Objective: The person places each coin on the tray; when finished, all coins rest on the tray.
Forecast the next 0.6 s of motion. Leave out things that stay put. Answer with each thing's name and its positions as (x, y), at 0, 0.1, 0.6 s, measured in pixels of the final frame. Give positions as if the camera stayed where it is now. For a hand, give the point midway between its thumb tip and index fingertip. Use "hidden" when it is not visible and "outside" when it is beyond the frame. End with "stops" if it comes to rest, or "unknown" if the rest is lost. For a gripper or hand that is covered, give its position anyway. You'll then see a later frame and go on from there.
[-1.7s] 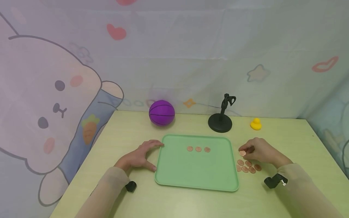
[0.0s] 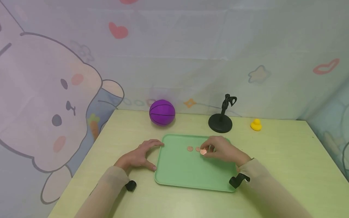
copper coin: (203, 152) (200, 153) (193, 155)
right hand: (199, 150) (196, 151) (191, 153)

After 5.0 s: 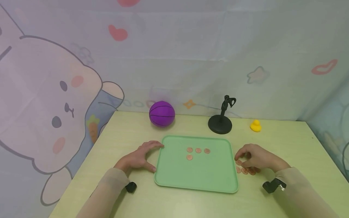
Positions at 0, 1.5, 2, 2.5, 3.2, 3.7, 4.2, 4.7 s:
copper coin: (239, 162) (240, 161) (240, 160) (240, 157) (240, 157) (241, 156) (228, 151) (214, 151)
right hand: (233, 159) (234, 158) (234, 157) (233, 155) (233, 156) (234, 154) (222, 150) (210, 150)

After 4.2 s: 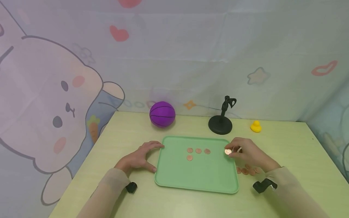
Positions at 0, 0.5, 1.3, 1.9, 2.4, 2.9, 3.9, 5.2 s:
copper coin: (228, 151) (214, 152) (201, 157) stops
right hand: (223, 150) (210, 150) (197, 155) (197, 157) (197, 157) (196, 155) (206, 152) (235, 156)

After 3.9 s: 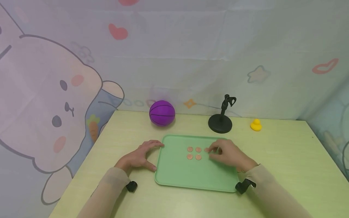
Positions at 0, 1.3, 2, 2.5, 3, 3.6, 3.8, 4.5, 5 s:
copper coin: (249, 164) (249, 164) (248, 163) (247, 162) (247, 162) (246, 162) (247, 162) (245, 158) (245, 158)
right hand: (206, 151) (235, 154) (241, 160) (241, 158) (241, 158) (241, 159) (241, 159) (239, 156) (237, 156)

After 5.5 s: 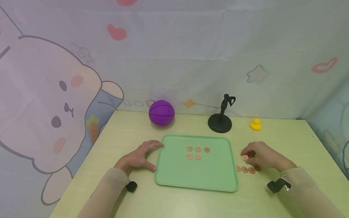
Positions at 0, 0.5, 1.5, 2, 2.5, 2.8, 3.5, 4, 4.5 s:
copper coin: (245, 157) (239, 152) (213, 154) (209, 157) stops
right hand: (238, 156) (234, 151) (209, 152) (205, 154) stops

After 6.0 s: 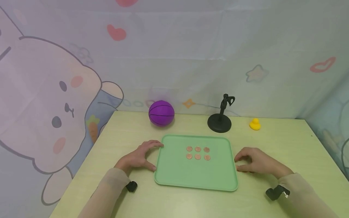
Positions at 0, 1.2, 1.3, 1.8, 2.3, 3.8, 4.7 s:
copper coin: (238, 168) (237, 165) (237, 165) (238, 162) (239, 157) (242, 154) (216, 153)
right hand: (231, 161) (232, 161) (232, 161) (233, 159) (234, 155) (235, 152) (211, 151)

